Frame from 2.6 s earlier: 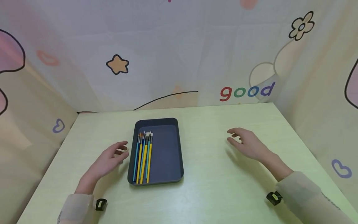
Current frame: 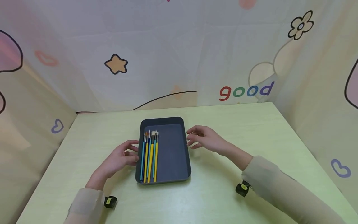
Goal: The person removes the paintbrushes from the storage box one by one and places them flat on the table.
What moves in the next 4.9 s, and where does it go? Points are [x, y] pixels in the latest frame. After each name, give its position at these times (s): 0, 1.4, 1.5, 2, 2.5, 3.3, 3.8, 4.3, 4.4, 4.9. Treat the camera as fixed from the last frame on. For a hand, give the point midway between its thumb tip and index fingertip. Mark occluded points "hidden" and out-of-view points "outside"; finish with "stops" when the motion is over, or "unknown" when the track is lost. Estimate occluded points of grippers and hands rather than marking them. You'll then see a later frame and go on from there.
thin yellow paintbrush: [156, 157] [156, 157] [155, 156] [150, 157] [149, 157] [146, 156] [148, 155] [151, 155] [151, 154] [157, 153]
right hand: [189, 135] [162, 146] [161, 146] [155, 146] [153, 147] [148, 149] [150, 149] [152, 148] [153, 146] [158, 143]

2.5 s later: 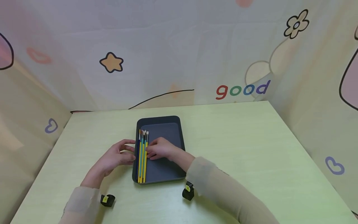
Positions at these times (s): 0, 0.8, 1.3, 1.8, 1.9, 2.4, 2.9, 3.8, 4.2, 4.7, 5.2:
thin yellow paintbrush: [145, 157] [142, 156] [143, 155] [147, 155] [147, 154] [153, 152] [159, 150] [172, 151] [180, 149] [188, 148] [191, 151]
right hand: [150, 147] [145, 149] [146, 148] [149, 147] [150, 146] [155, 142] [161, 140] [172, 141] [180, 139] [187, 138] [190, 141]

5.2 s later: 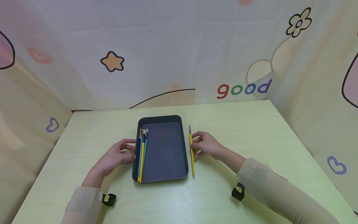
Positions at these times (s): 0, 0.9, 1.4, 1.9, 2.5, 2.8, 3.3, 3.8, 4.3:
right hand: [191, 140] [192, 141] [191, 142] [191, 142] [191, 140] [189, 136] [181, 136] [173, 137] [166, 141]

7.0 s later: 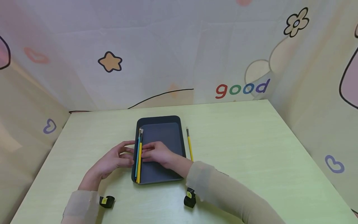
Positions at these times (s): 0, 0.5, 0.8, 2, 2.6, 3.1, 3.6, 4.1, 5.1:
thick yellow paintbrush with white bristles: [139, 156] [138, 155] [138, 155] [143, 152] [149, 151] [156, 155] [165, 154] [174, 156] [193, 150]
right hand: [146, 149] [144, 148] [143, 148] [147, 145] [152, 143] [158, 146] [167, 146] [175, 148] [193, 142]

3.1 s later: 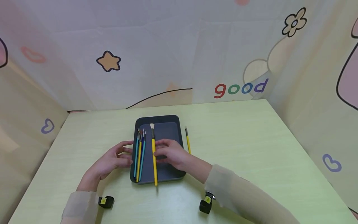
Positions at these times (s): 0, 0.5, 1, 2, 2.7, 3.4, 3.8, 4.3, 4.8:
thick yellow paintbrush with white bristles: [154, 154] [164, 154] [173, 156] [192, 149] [199, 146] stops
right hand: [157, 146] [166, 146] [174, 147] [192, 141] [198, 139] stops

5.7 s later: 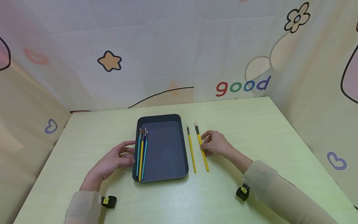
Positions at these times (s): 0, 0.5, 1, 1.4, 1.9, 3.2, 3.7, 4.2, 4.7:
right hand: [201, 141] [201, 141] [198, 138] [195, 134] [185, 136] [163, 149] [155, 149] [150, 149] [147, 148]

